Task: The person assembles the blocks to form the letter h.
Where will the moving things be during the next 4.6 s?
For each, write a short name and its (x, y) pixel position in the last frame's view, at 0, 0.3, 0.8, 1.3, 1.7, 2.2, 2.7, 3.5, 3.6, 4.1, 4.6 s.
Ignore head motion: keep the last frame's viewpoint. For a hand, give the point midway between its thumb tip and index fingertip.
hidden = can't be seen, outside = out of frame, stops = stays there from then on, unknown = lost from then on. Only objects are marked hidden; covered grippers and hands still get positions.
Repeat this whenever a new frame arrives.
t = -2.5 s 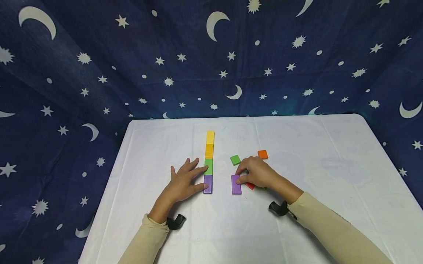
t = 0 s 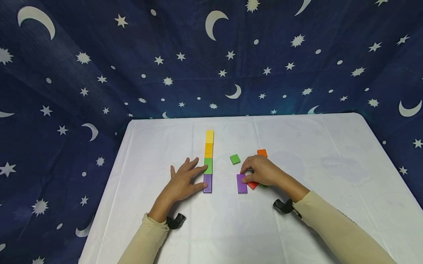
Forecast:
green rectangular block: hidden hidden hidden hidden (261, 180) (261, 178) (261, 178) (263, 174) (262, 171) (250, 164) (234, 160)
right hand: (244, 180) (244, 181) (244, 181) (244, 179) (253, 168) (265, 174) (264, 177) (265, 171) (264, 167) (252, 158) (237, 156)

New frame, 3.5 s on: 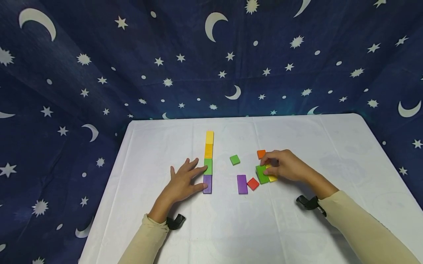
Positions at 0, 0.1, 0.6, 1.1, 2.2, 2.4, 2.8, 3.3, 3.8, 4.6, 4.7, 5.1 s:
green rectangular block: (262, 175) (261, 171) (249, 164) (234, 161) (238, 165) (240, 165) stops
small green square block: (235, 160) (235, 160) (235, 160) hidden hidden (247, 162) stops
right hand: (265, 171) (264, 168) (252, 158) (237, 156) (240, 160) (242, 160) (242, 161) (241, 161) (243, 171) stops

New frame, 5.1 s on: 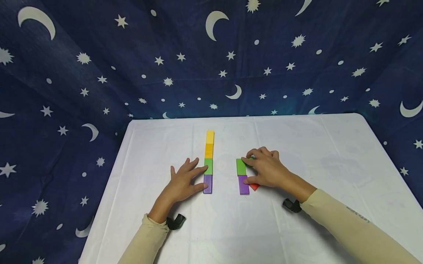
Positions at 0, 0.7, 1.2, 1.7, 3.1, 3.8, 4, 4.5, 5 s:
right hand: (244, 171) (243, 174) (244, 174) (244, 174) (244, 173) (255, 162) (265, 162) (273, 173) (276, 173)

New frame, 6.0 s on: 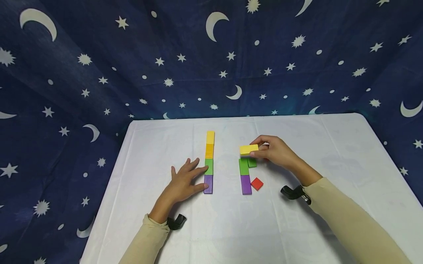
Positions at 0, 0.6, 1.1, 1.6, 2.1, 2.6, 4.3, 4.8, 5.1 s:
yellow rectangular block: (249, 150) (234, 143) (226, 144) (225, 144) stops
right hand: (252, 151) (237, 144) (230, 144) (228, 145) (228, 145) (232, 144) (229, 144) stops

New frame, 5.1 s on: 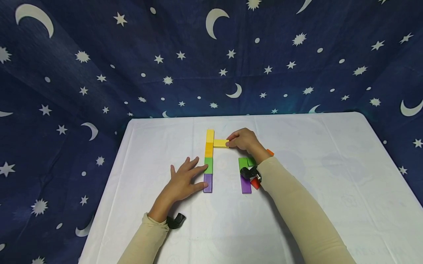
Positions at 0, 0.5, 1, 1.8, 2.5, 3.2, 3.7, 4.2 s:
small green square block: (251, 161) (251, 161) (251, 161) (251, 161) (252, 161) (251, 153) (242, 146) (236, 144)
right hand: (228, 143) (228, 143) (231, 139) (249, 157) (254, 164) (253, 155) (244, 147) (238, 146)

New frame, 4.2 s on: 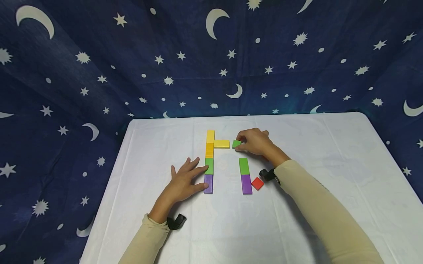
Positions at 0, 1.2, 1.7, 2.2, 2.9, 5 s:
small orange square block: (268, 157) (268, 157) (268, 157) (268, 157) (268, 157) (259, 148)
right hand: (238, 146) (240, 145) (240, 144) (240, 144) (247, 142) (260, 145)

